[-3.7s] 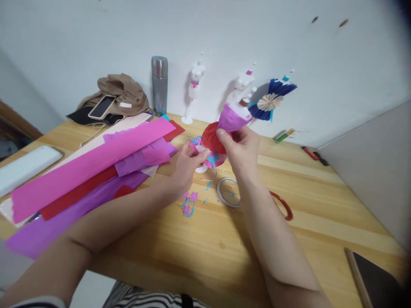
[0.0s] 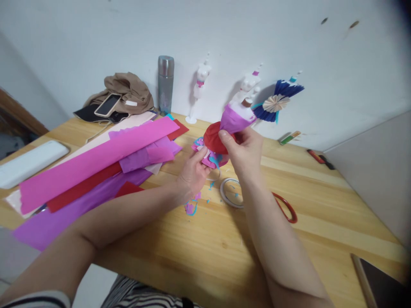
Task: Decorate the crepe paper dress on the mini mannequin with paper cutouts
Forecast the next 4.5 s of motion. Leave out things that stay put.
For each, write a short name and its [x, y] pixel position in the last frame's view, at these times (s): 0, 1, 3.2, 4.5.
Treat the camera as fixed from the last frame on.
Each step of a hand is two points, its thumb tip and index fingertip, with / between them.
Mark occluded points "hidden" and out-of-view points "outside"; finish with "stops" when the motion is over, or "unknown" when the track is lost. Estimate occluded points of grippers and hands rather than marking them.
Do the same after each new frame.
purple paper flower cutout: [197, 196] [197, 196] [198, 195] [209, 154]
left hand: [211, 148]/[209, 143] [210, 148]/[209, 147] [185, 144]/[188, 154] [196, 142]/[207, 152]
right hand: [217, 130]/[219, 129] [216, 131]/[218, 129] [201, 191]/[203, 197] [215, 150]/[219, 158]

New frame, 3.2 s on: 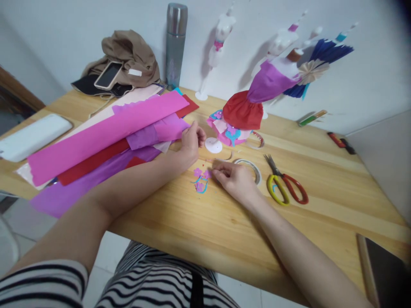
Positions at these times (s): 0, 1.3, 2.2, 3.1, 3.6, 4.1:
purple paper flower cutout: [207, 175] [226, 130] [230, 133] [227, 132] [226, 140] [210, 180]
left hand: [195, 121]/[198, 131] [210, 117]/[221, 129] [234, 124]/[226, 127] [228, 120]/[225, 126] [227, 119]/[220, 130] [220, 117]/[217, 126]
right hand: [211, 170]/[213, 176] [234, 124]/[236, 134] [233, 125]/[235, 134] [234, 128]/[233, 134] [231, 135]/[234, 144] [209, 173]/[214, 177]

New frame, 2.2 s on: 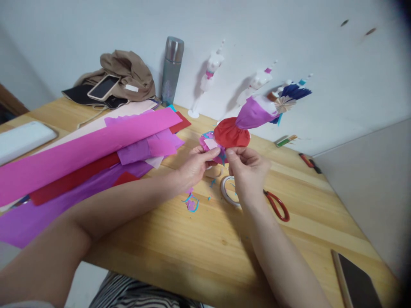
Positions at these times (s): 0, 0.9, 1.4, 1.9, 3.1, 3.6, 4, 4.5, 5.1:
purple paper flower cutout: [222, 154] [219, 152] [218, 161] [201, 198] [196, 188] [210, 194] [209, 199] [206, 218] [215, 214]
purple paper flower cutout: [189, 191] [189, 191] [189, 191] [189, 191] [189, 191] [189, 191] [189, 191] [193, 206] [193, 189]
left hand: [225, 146]/[218, 148] [219, 142]/[216, 147] [218, 140]/[212, 150] [213, 138]/[209, 146] [202, 134]/[206, 145] [198, 137]/[206, 159] [219, 183]/[211, 191] [195, 203]/[197, 199] [193, 175]/[198, 179]
right hand: [224, 147]/[226, 155] [225, 149]/[224, 154] [223, 157]/[226, 165] [201, 190]/[206, 195] [193, 186]/[198, 189] [208, 195]/[208, 184] [207, 200]/[212, 194] [202, 216]/[201, 218] [211, 214]/[210, 213]

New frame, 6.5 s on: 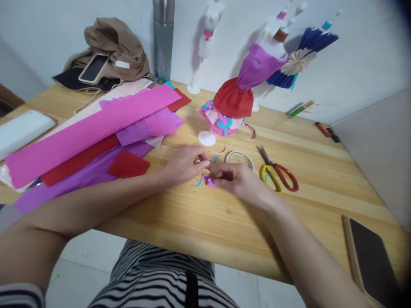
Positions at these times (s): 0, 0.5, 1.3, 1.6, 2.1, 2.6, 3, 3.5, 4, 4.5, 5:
purple paper flower cutout: [211, 182] [214, 183] [222, 169] [220, 171] [219, 173] [220, 171] [218, 166] [218, 167] [219, 167] [223, 155] [218, 167]
purple paper flower cutout: [207, 180] [207, 180] [219, 173] [218, 172] [217, 175] [219, 173] [217, 167] [217, 168] [217, 168] [217, 165] [215, 171]
left hand: [203, 162]/[204, 165] [204, 175]/[204, 178] [219, 171]/[213, 174] [217, 170]/[211, 173] [213, 170]/[210, 174] [217, 167]/[217, 166] [219, 167]/[212, 174] [216, 168]/[210, 173] [213, 170]/[213, 174] [216, 167]/[213, 172] [219, 169]/[214, 173]
right hand: [208, 181]/[209, 179] [212, 180]/[214, 183] [221, 168]/[224, 163] [215, 176]/[219, 168] [216, 171]/[216, 169] [214, 169]/[220, 166] [217, 164]/[221, 161] [218, 163]/[221, 163] [216, 163]/[222, 167] [225, 151]/[229, 158] [217, 164]/[215, 167]

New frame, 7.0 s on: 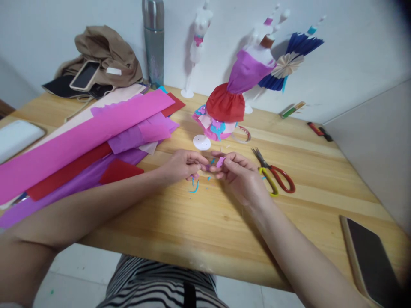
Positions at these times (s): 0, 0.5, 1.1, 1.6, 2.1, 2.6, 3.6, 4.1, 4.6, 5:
scissors with red and yellow handles: [267, 168] [267, 168] [270, 169] [271, 170] [258, 173] [229, 181] [224, 181] stops
purple paper flower cutout: [220, 162] [212, 166] [207, 162] [206, 162] [216, 154] [216, 158] [214, 164] stops
left hand: [201, 168]/[207, 164] [215, 169]/[209, 173] [206, 161]/[203, 167] [205, 160]/[202, 167] [217, 156]/[210, 166] [211, 162]/[208, 170] [211, 166]/[211, 173] [212, 168]/[211, 174] [212, 168]/[210, 172] [212, 165]/[209, 169]
right hand: [221, 157]/[225, 164] [212, 164]/[214, 167] unknown

